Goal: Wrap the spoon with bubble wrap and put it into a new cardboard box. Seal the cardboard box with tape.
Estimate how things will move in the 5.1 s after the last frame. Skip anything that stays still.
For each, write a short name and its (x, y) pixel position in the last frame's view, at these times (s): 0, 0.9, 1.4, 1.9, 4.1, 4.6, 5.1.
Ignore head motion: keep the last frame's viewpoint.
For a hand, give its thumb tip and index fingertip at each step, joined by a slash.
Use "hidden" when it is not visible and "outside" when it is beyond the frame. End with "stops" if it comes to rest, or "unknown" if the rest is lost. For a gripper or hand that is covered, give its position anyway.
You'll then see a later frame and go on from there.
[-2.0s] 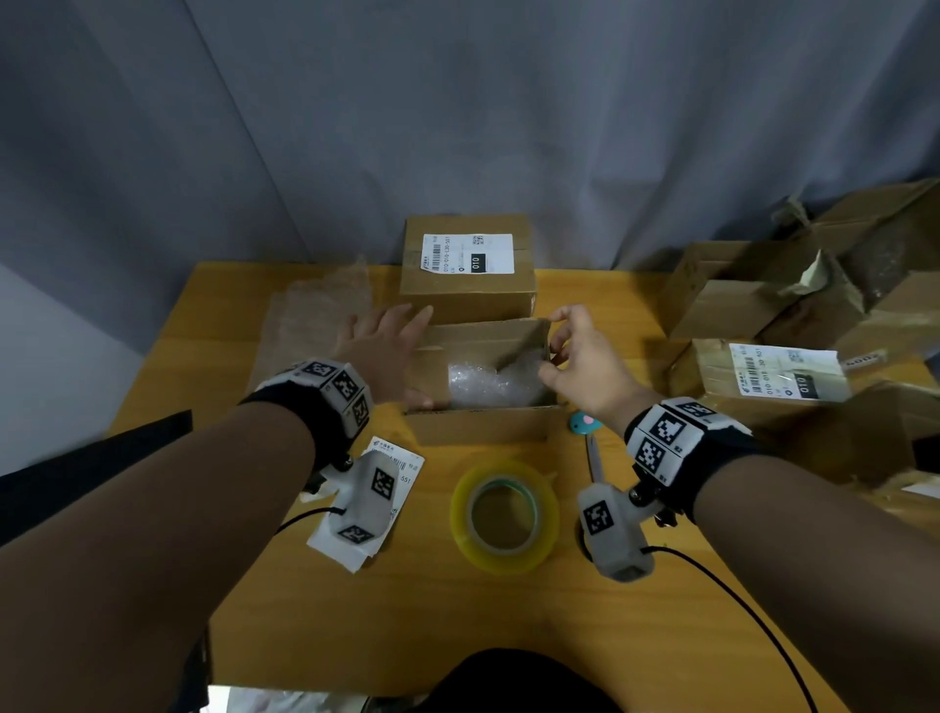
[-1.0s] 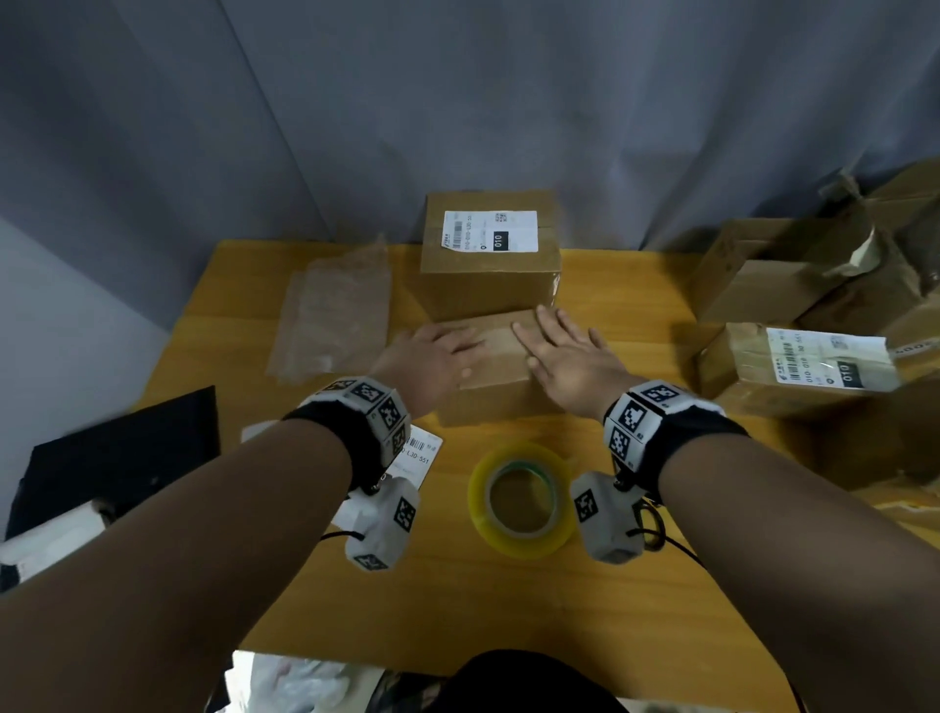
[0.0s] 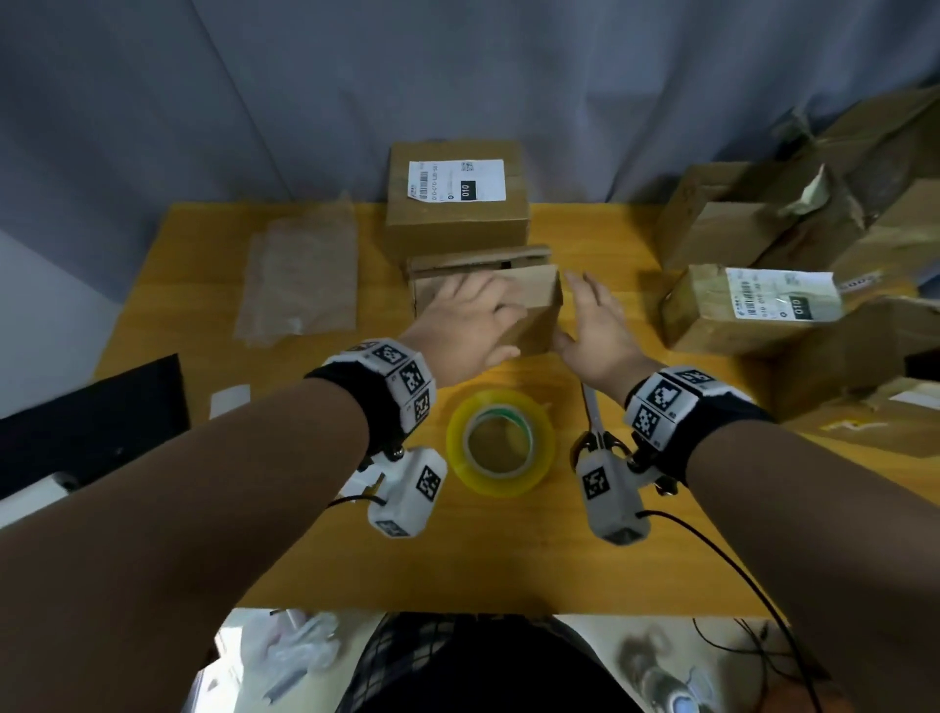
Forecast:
small plain cardboard box: (492, 301) (473, 347) (480, 306) (488, 318) stops
yellow tape roll: (499, 441) (556, 324) (535, 232) (509, 259) (526, 254) (518, 273) (516, 271)
left hand: (514, 353)/(519, 308) (528, 289)/(512, 256) (426, 305)/(429, 263) (437, 258)/(445, 286) (381, 260)/(372, 282) (421, 271)/(386, 294) (431, 287)/(398, 291)
right hand: (557, 332)/(565, 270) (595, 223)/(579, 259) (519, 176)/(536, 207) (476, 207)/(508, 234) (482, 221)/(528, 219) (478, 238)/(517, 239) (474, 239)/(513, 238)

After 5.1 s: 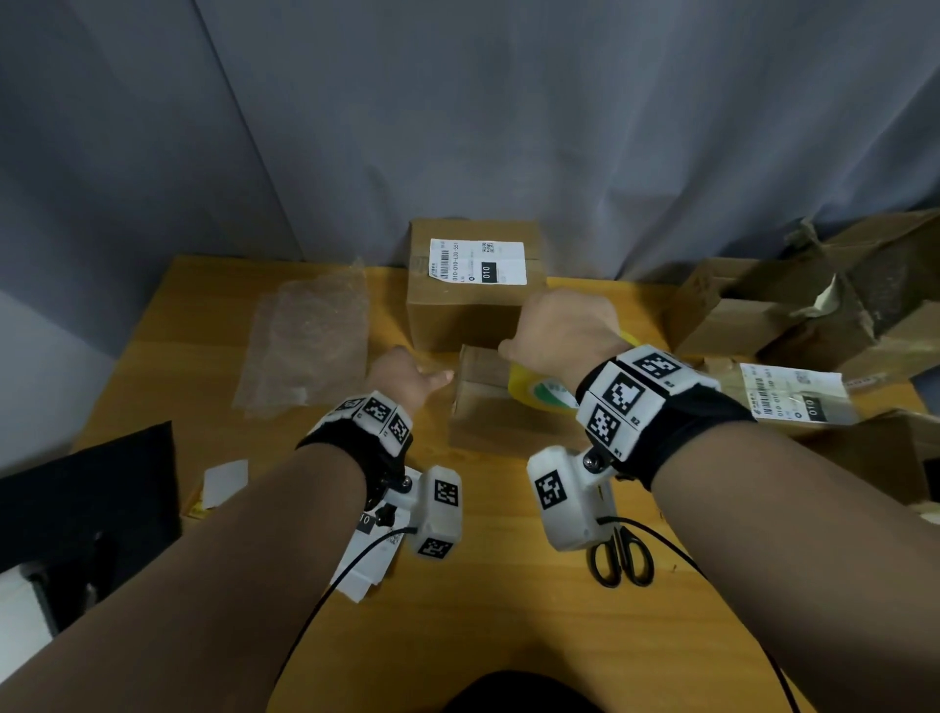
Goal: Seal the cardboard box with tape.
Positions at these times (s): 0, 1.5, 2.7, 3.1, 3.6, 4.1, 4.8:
small plain cardboard box: (504, 407) (529, 428) (481, 394) (489, 397) (471, 405) (476, 409) (489, 398)
yellow tape roll: (552, 382) (571, 379) (603, 412) (601, 421) (585, 450) (580, 476) (588, 513)
left hand: (450, 370)/(414, 369) (501, 463)/(502, 353) (433, 428)/(449, 329) (512, 446)/(502, 339) (499, 451)/(534, 367) (552, 469)/(550, 391) (554, 429)/(524, 366)
right hand: (502, 336)/(543, 339) (543, 331)/(568, 320) (542, 371)/(600, 379) (541, 377)/(595, 387) (531, 397)/(581, 419) (557, 410)/(600, 452) (574, 464)/(576, 488)

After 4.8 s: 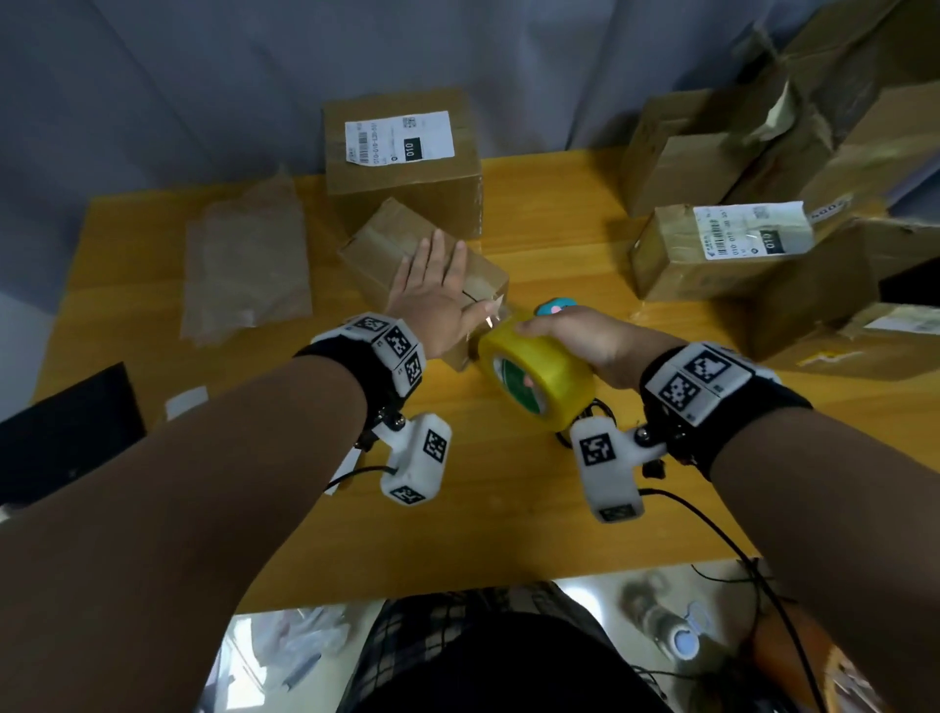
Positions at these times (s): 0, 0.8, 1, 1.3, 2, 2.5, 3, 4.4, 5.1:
small plain cardboard box: (425, 279) (432, 274) (438, 272) (440, 274) (474, 274) (475, 264) (463, 260) (498, 268) (498, 268)
yellow tape roll: (535, 373) (540, 380) (528, 390) (537, 405) (515, 400) (476, 395) (415, 395) (423, 388) (411, 396)
black-handled scissors: (596, 416) (596, 416) (596, 416) (596, 416) (596, 416) (596, 416) (596, 416) (596, 416) (560, 402)
left hand: (495, 300)/(460, 243) (497, 305)/(478, 245) (489, 313)/(483, 251) (487, 313)/(483, 254) (499, 323)/(517, 283) (487, 325)/(478, 353) (426, 333)/(424, 338) (426, 329)/(411, 327) (429, 330)/(433, 349)
right hand: (514, 327)/(522, 353) (512, 347)/(533, 348) (495, 332)/(520, 342) (500, 352)/(522, 361) (502, 356)/(515, 380) (501, 358)/(506, 388) (429, 330)/(416, 268) (582, 364)/(597, 375) (540, 420)/(560, 406)

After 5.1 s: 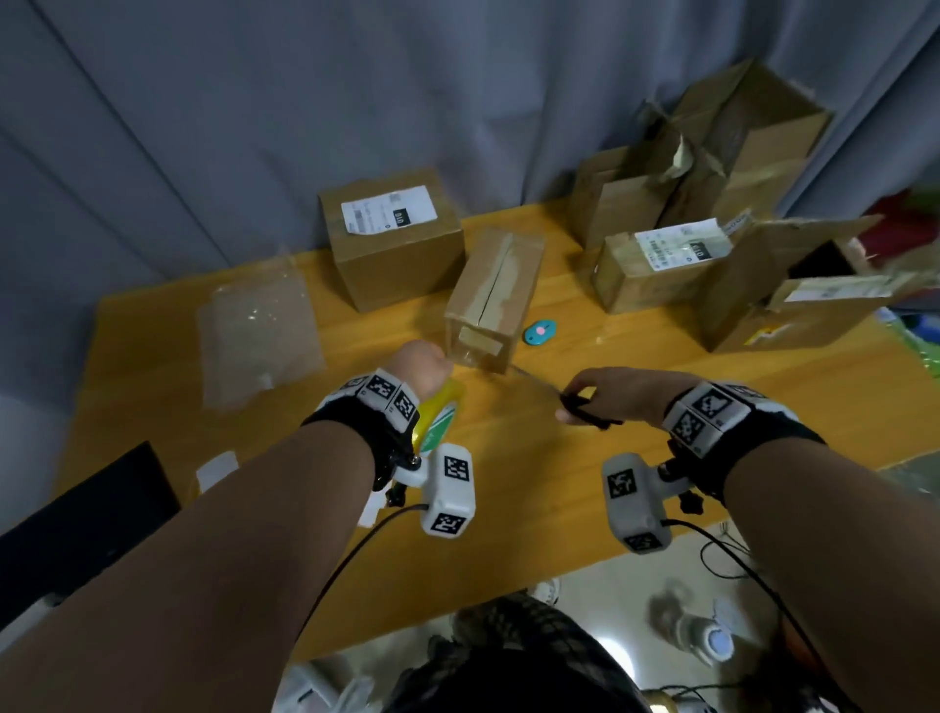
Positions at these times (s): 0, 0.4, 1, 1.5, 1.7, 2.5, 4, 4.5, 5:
yellow tape roll: (436, 418) (437, 402) (442, 400) (423, 417) (417, 423) (395, 437) (390, 448) (386, 360) (387, 345)
black-handled scissors: (566, 398) (531, 381) (535, 389) (526, 409) stops
left hand: (444, 358)/(450, 374) (450, 357)/(442, 368) (445, 365)/(428, 376) (436, 370)/(432, 378) (433, 372)/(429, 380) (421, 364)/(415, 390) (416, 393)/(394, 390) (414, 326)/(394, 323) (430, 338)/(404, 323)
right hand: (553, 414)/(565, 404) (512, 385)/(522, 395) (508, 394)/(524, 401) (494, 362)/(516, 362) (457, 345)/(465, 308) (425, 393)/(426, 338) (427, 380)/(451, 388) (483, 312)/(499, 323) (476, 348)/(466, 283)

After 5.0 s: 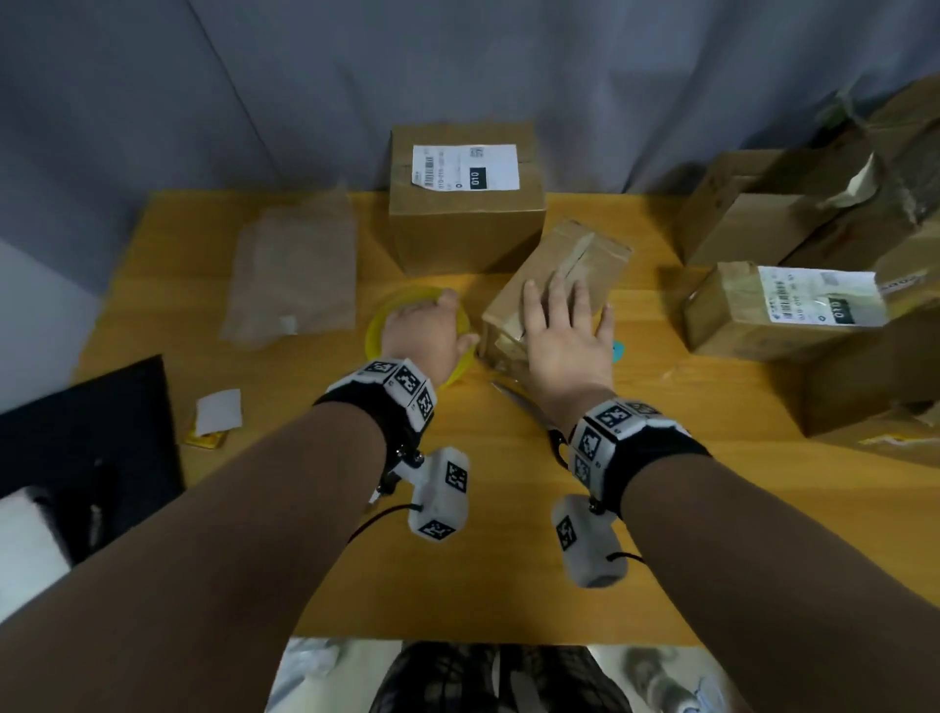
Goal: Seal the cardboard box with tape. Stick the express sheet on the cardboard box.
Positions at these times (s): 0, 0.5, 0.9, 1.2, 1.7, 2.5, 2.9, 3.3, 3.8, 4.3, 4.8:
small plain cardboard box: (558, 298) (601, 308) (600, 318) (595, 317) (635, 288) (684, 246) (669, 248) (662, 248) (562, 308) (546, 329) (546, 329)
yellow tape roll: (417, 335) (397, 337) stops
left hand: (473, 329)/(449, 303) (482, 336)/(458, 315) (577, 335)/(536, 285) (580, 334)/(541, 290) (571, 254)/(556, 299) (616, 216)/(594, 251) (613, 227)/(597, 242) (645, 226)/(600, 232) (502, 270)/(486, 300) (373, 406)/(342, 389) (407, 500)/(379, 415)
right hand: (522, 357)/(532, 277) (569, 360)/(578, 296) (593, 344)/(578, 304) (581, 302)/(588, 248) (674, 227)/(679, 251) (746, 166)/(751, 216) (711, 202)/(716, 229) (693, 216)/(689, 269) (622, 281)/(619, 322) (521, 331)/(521, 329) (460, 410)/(466, 424)

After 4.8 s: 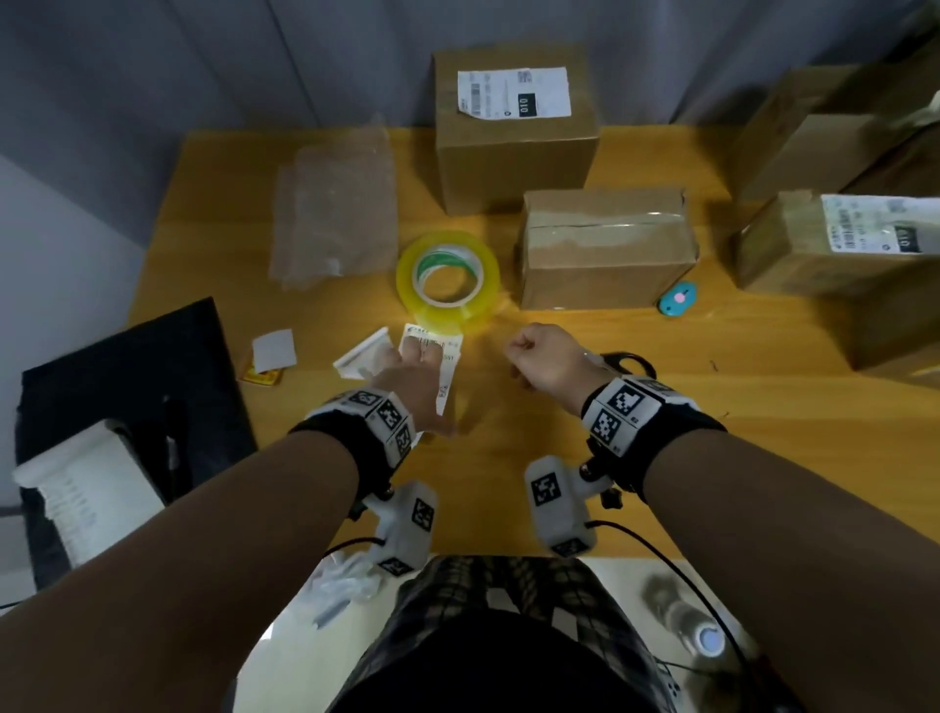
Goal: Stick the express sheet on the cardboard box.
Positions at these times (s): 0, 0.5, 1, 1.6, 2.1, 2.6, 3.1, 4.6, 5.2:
white express label sheet: (427, 373) (400, 397) (441, 293) (530, 261) (485, 226) (499, 221) (595, 201) (653, 173) (643, 185)
left hand: (460, 431)/(427, 353) (427, 314)/(406, 330) (471, 167)/(464, 183) (481, 185)/(485, 194) (482, 155)/(491, 155) (491, 146)/(500, 152) (550, 151)/(569, 170) (627, 114)/(621, 129) (621, 137)/(619, 141)
right hand: (513, 343)/(516, 358) (457, 333)/(464, 344) (478, 225)/(474, 251) (508, 183)/(520, 156) (476, 172)/(471, 143) (502, 153)/(492, 146) (596, 132)/(590, 141) (647, 58)/(608, 111) (617, 121)/(608, 127)

